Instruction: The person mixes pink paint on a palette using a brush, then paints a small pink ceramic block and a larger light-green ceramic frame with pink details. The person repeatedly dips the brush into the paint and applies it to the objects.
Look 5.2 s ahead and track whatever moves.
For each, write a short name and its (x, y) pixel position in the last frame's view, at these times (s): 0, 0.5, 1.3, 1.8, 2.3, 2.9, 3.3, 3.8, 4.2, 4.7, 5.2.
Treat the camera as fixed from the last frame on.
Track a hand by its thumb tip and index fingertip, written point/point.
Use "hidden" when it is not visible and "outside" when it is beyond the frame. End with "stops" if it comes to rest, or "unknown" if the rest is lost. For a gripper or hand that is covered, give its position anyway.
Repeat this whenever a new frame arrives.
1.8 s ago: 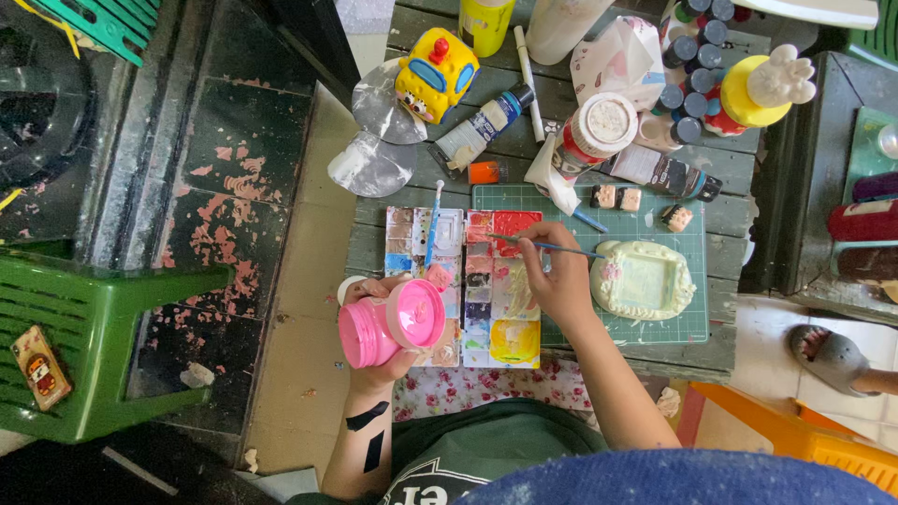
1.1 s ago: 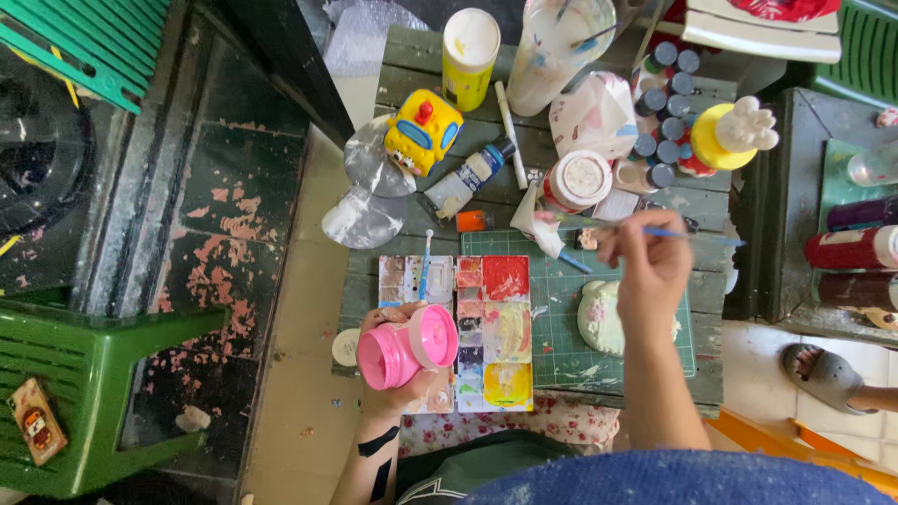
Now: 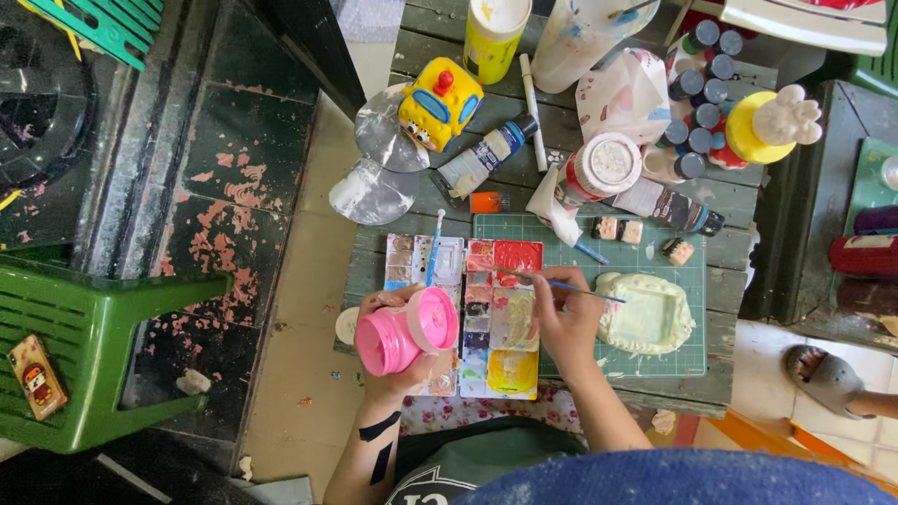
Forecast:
pink paint jar: (386, 341) (387, 337) (395, 318) (397, 315) (396, 315) (398, 317) (398, 314) (397, 310) stops
pink paint jar lid: (434, 318) (433, 315) (439, 298) (441, 296) (440, 297) (442, 298) (442, 295) (441, 291) stops
thin blue-handled paintbrush: (556, 283) (540, 289) (547, 276) (551, 270) (541, 279) (538, 286) (537, 291) (529, 280) (532, 284) (534, 283) (549, 264)
left hand: (437, 353)/(401, 305) (438, 344)/(401, 301) (440, 330)/(404, 283) (445, 326)/(408, 281) (443, 328)/(406, 280) (445, 328)/(408, 281) (445, 328)/(408, 277) (444, 324)/(408, 275) stops
right hand: (534, 278)/(537, 279) (522, 280)/(522, 273) (528, 272)/(526, 265) (527, 268)/(523, 269) (522, 274)/(522, 267) (516, 275)/(515, 268) (515, 282)/(512, 273) (512, 276)/(508, 267) (515, 279)/(513, 269) (515, 279)/(513, 271) (528, 258)/(527, 271)

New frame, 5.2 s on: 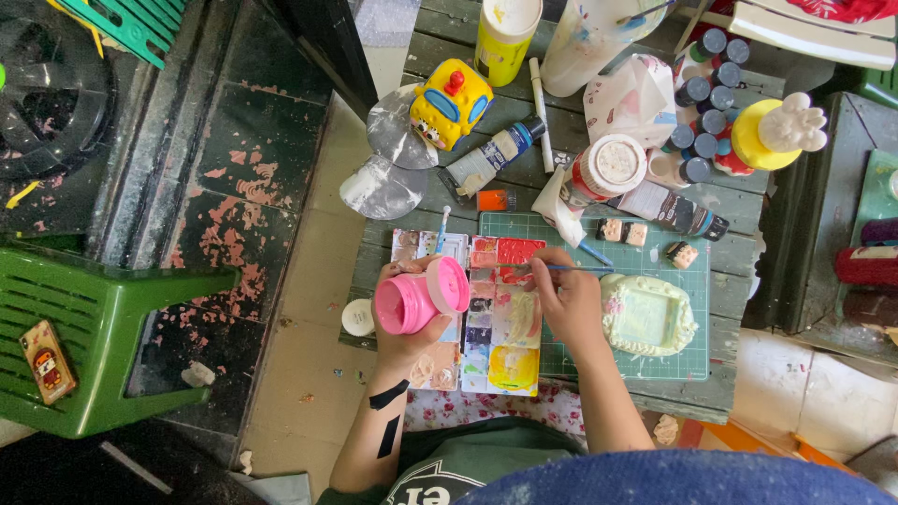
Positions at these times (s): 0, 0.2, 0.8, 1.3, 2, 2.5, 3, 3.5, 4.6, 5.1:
thin blue-handled paintbrush: (553, 267) (545, 263) (552, 288) (567, 296) (556, 315) (578, 293) (552, 279) (562, 289) (570, 289) (552, 279)
left hand: (449, 316)/(415, 272) (448, 317)/(413, 273) (446, 320)/(412, 274) (425, 324)/(401, 271) (453, 330)/(422, 277) (449, 327)/(419, 278) (445, 326)/(413, 277) (447, 327)/(415, 278) (452, 335)/(420, 285) (448, 328)/(415, 283)
right hand: (533, 259)/(531, 272) (526, 258)/(523, 263) (533, 282)/(527, 273) (552, 284)/(547, 278) (544, 310)/(535, 308) (577, 288)/(564, 288) (535, 276)/(537, 271) (548, 279)/(545, 274) (576, 282)/(563, 284) (533, 274)/(527, 286)

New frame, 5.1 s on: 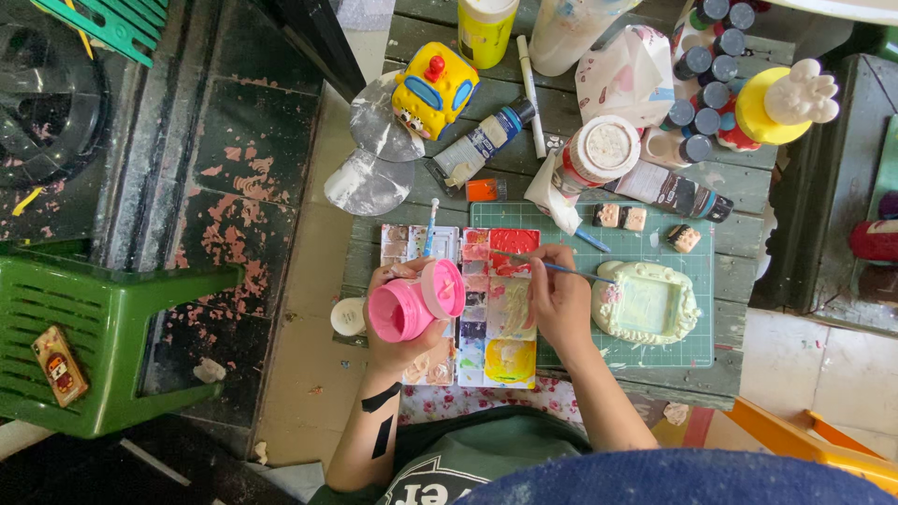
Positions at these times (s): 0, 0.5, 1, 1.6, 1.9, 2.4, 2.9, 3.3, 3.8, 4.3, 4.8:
thin blue-handled paintbrush: (551, 267) (537, 275) (537, 275) (535, 262) (540, 255) (545, 249) (534, 239) (540, 265) (529, 268) (527, 268) (556, 250)
right hand: (532, 262)/(526, 274) (516, 269)/(520, 261) (518, 271)/(519, 263) (516, 263)/(519, 254) (526, 255)/(526, 246) (529, 248)/(530, 245) (516, 240)/(515, 245) (519, 265)/(520, 261) (508, 267)/(504, 259) (510, 270)/(506, 262) (540, 244)/(536, 245)

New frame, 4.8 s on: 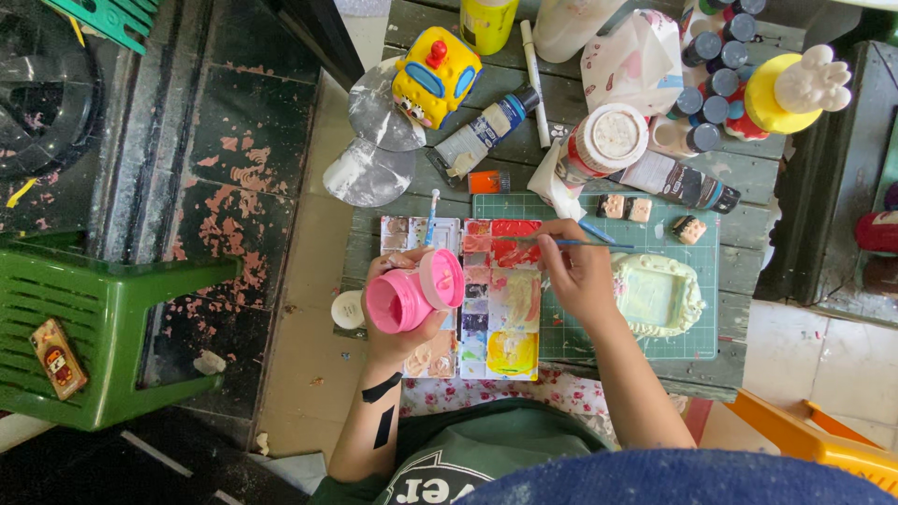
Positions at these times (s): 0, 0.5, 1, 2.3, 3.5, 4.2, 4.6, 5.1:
pink paint jar: (396, 300) (396, 300) (396, 300) (396, 299) (394, 298) (425, 292) (445, 275) (474, 274)
pink paint jar lid: (442, 278) (442, 278) (443, 278) (442, 279) (441, 275) (469, 288) (513, 260) (510, 275)
thin blue-handled paintbrush: (558, 241) (556, 247) (549, 245) (534, 254) (527, 252) (523, 268) (578, 250) (574, 256)
left hand: (446, 310)/(409, 266) (443, 309)/(409, 265) (446, 310)/(410, 265) (445, 309)/(409, 264) (443, 309)/(408, 264) (439, 315)/(451, 267) (472, 289)/(420, 243) (471, 302)/(481, 242)
right hand: (542, 236)/(538, 237) (537, 242)/(536, 239) (535, 240)/(537, 236) (515, 251)/(514, 245) (511, 252)/(510, 246) (475, 327)/(519, 285) (513, 295)/(564, 271) (506, 307)/(557, 276)

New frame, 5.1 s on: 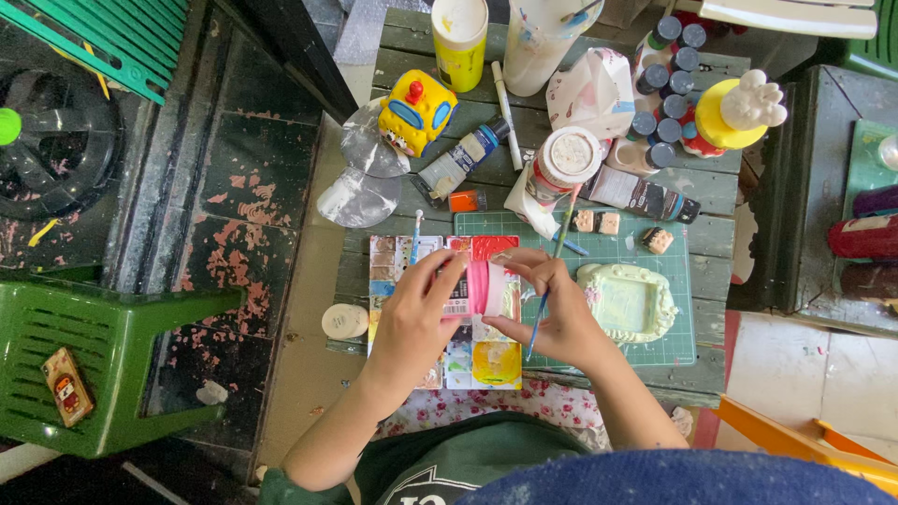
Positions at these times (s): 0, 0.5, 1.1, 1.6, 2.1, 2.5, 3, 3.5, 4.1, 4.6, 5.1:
pink paint jar: (459, 289) (471, 310) (484, 305) (481, 287) (490, 286) (501, 272) (416, 203) (412, 192) stops
pink paint jar lid: (494, 289) (506, 311) (520, 305) (517, 288) (521, 280) (525, 263) (427, 189) (415, 187) stops
thin blue-handled paintbrush: (553, 269) (567, 279) (587, 281) (578, 274) (586, 264) (564, 233) outside outside outside (625, 135) (517, 212)
wide flat brown brush: hidden hidden hidden hidden hidden hidden hidden hidden outside (523, 175) (473, 237)
left hand: (458, 316)/(463, 257) (487, 356)/(485, 284) (489, 268)/(509, 316) (483, 285)/(475, 250) (486, 278)/(490, 257) (503, 307)/(499, 272) (440, 220)/(418, 168) (436, 207)/(410, 153) (424, 236)/(385, 172) (461, 243)/(457, 191) (474, 249)/(470, 240)
right hand: (492, 320)/(538, 288) (515, 345)/(558, 305) (529, 342)/(576, 308) (518, 328)/(565, 295) (521, 311)/(563, 280) (538, 225)/(542, 231) (576, 18)/(593, 0) (544, 19)/outside outside (545, 181)/(594, 176) (481, 248)/(504, 230)

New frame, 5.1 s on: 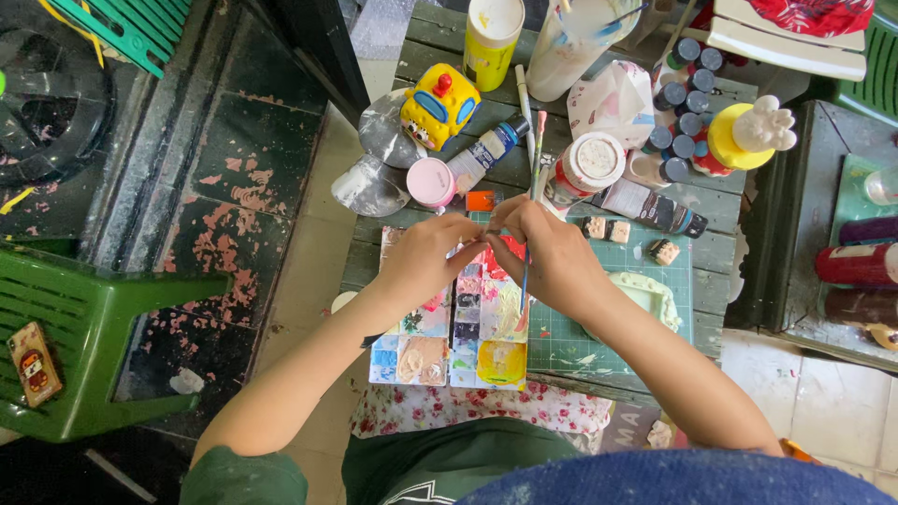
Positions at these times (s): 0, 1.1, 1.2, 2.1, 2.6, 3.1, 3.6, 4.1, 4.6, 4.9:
thin blue-handled paintbrush: (532, 213) (541, 226) (534, 234) (497, 236) (536, 231) (589, 294) (524, 274) (536, 278) stops
wide flat brown brush: (484, 236) (476, 225) (477, 221) (480, 222) (464, 195) outside hidden hidden hidden hidden
small white-lidded jar: (342, 300) (342, 300) (342, 300) (342, 300) (342, 300) (342, 300) (342, 300) (350, 295) (363, 237) (358, 239)
left hand: (483, 248)/(478, 239) (476, 238)/(476, 226) (477, 236)/(476, 223) (477, 234)/(474, 224) (472, 211)/(463, 205) outside (427, 244)/(412, 188) (357, 306)/(340, 272) (382, 251)/(360, 203) (370, 262)/(319, 222)
right hand: (492, 247)/(518, 230) (506, 252)/(525, 247) (506, 250)/(522, 244) (480, 254)/(485, 233) (504, 256)/(504, 228) (565, 274)/(563, 265) (510, 266)/(502, 268) (520, 272)/(515, 267) stops

